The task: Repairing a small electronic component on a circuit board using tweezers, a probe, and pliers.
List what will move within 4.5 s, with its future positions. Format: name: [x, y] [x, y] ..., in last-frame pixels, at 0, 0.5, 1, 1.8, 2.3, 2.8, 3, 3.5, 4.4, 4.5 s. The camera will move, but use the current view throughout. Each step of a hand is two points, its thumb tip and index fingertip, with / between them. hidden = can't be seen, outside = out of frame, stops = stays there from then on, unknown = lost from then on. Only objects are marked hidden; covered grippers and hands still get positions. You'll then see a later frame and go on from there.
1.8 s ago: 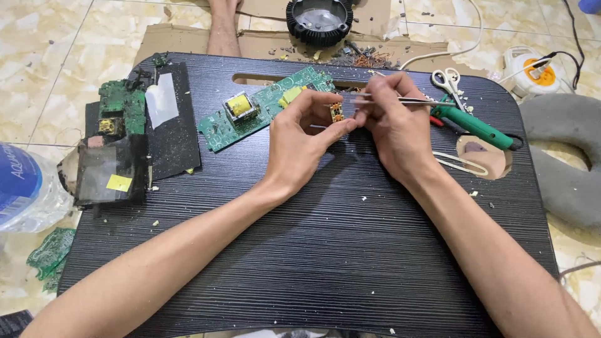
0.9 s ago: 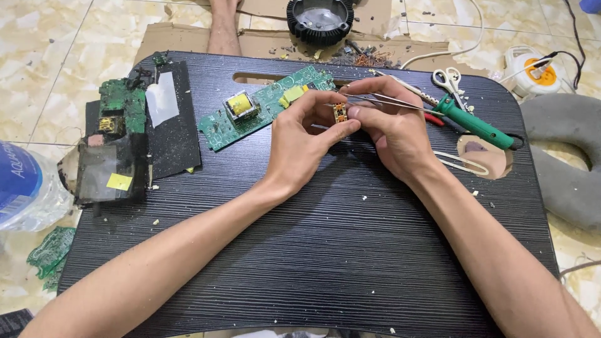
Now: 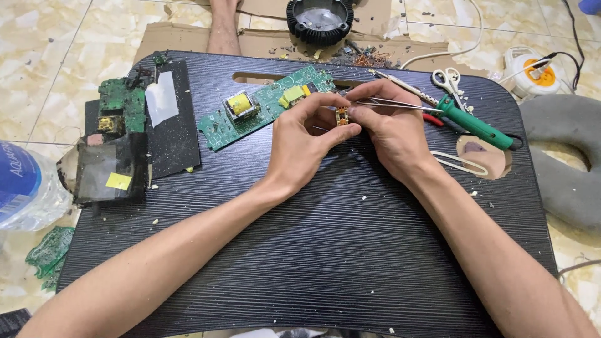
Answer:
small copper-wound transformer: [342, 116] [342, 118] [341, 118] [332, 105] [334, 109] [337, 109] [335, 108] [338, 113] [338, 111] [337, 107]
left hand: [362, 129]/[350, 105] [360, 131]/[350, 106] [360, 132]/[348, 108] [352, 114]/[338, 93] [353, 121]/[341, 94] [355, 123]/[342, 94] [353, 121]/[338, 93] [357, 125]/[345, 98] [355, 123]/[341, 96] [355, 120]/[339, 94]
right hand: [343, 110]/[347, 92] [345, 112]/[347, 94] [346, 108]/[351, 97] [340, 111]/[336, 110] [341, 107]/[337, 111] [338, 116]/[337, 114] [339, 119]/[338, 117] [334, 116]/[333, 115] [339, 116]/[338, 112] [340, 111]/[339, 108]

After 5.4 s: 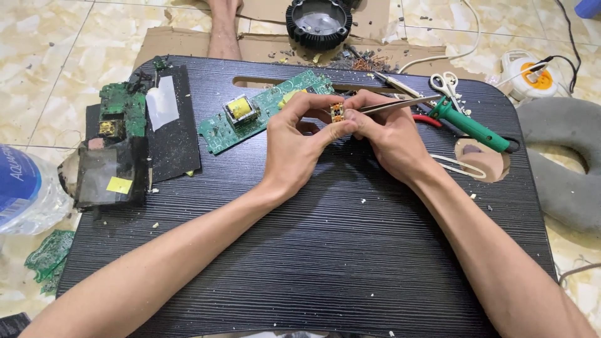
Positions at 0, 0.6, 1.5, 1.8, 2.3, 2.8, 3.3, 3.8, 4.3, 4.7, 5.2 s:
left hand: [360, 126]/[343, 100] [360, 127]/[342, 103] [360, 128]/[344, 102] [357, 121]/[340, 95] [357, 116]/[342, 95] [342, 111]/[337, 87] [349, 113]/[336, 94] [340, 115]/[331, 96] [345, 114]/[337, 90] stops
right hand: [342, 116]/[340, 113] [337, 118]/[336, 118] [337, 118]/[338, 117] [344, 108]/[341, 111] [348, 108]/[344, 109] [348, 106]/[345, 107] [377, 82]/[357, 79] [361, 107]/[364, 97] [357, 110]/[363, 97] [359, 107]/[364, 96] [362, 103]/[365, 91]

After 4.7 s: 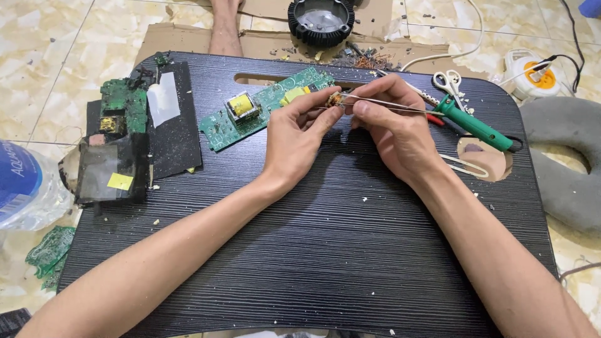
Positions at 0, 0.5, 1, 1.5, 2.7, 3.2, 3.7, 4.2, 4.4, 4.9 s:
right hand: [359, 105]/[364, 93] [362, 100]/[365, 88] [361, 101]/[365, 88] [358, 103]/[362, 90] [356, 105]/[361, 94] [362, 101]/[364, 92] [352, 104]/[360, 96] [357, 102]/[361, 94] [357, 104]/[362, 94] [347, 107]/[357, 99]

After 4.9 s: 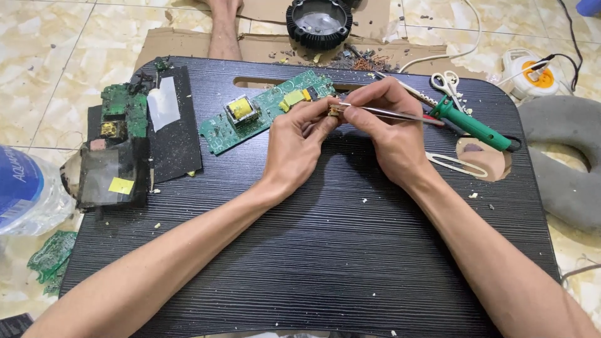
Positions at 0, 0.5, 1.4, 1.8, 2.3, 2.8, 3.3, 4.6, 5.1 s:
left hand: [333, 117]/[341, 95] [333, 116]/[341, 95] [336, 117]/[328, 96] [341, 119]/[330, 100] [340, 120]/[330, 102] [342, 120]/[333, 103] [334, 114]/[329, 98] [338, 109]/[334, 99] [343, 113]/[339, 98]
right hand: [346, 109]/[356, 101] [351, 107]/[356, 101] [356, 105]/[358, 97] [354, 102]/[359, 95] [350, 107]/[356, 99] [350, 107]/[356, 99] [353, 102]/[357, 95] [365, 95]/[366, 90] [365, 96]/[366, 90]

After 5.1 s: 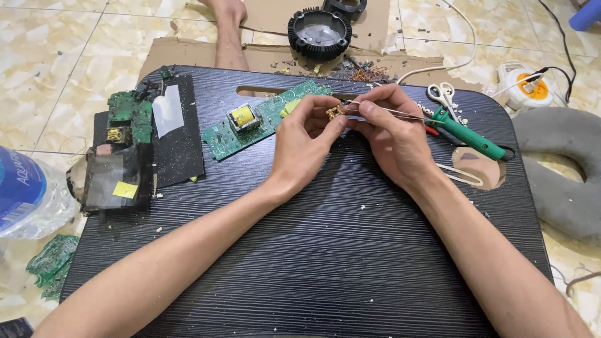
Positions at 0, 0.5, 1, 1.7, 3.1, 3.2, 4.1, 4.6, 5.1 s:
left hand: [343, 120]/[339, 105] [345, 115]/[340, 102] [339, 112]/[343, 95] [336, 110]/[344, 96] [327, 100]/[338, 86] [329, 99]/[337, 89] [344, 115]/[337, 99] [345, 114]/[338, 98] [336, 108]/[334, 92]
right hand: [365, 103]/[366, 97] [365, 102]/[366, 97] [366, 102]/[367, 97] [364, 101]/[367, 96] [351, 116]/[364, 94] [349, 116]/[362, 96] [381, 85]/[364, 90] [357, 102]/[351, 103] [349, 112]/[348, 106]

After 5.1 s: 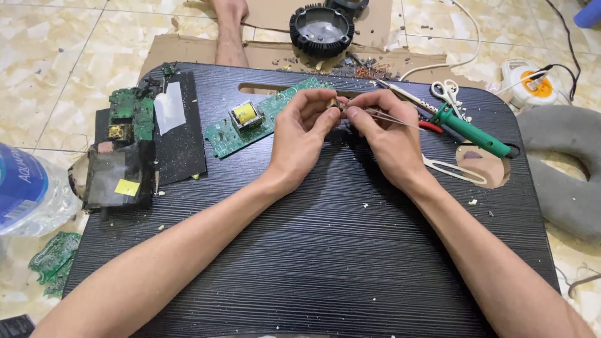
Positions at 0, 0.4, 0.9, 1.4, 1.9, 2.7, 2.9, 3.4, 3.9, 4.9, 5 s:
metal tweezers: [387, 117] [387, 118] [387, 119] [382, 125] [382, 127] [377, 132] [375, 133] [377, 134] [371, 137] [383, 128] [384, 128]
left hand: [337, 108]/[335, 91] [338, 110]/[337, 92] [343, 113]/[337, 93] [337, 112]/[337, 92] [336, 112]/[336, 94] [342, 118]/[343, 102] [341, 119]/[343, 101] [343, 115]/[345, 97] [342, 116]/[344, 98] [352, 115]/[345, 97] [351, 118]/[345, 100]

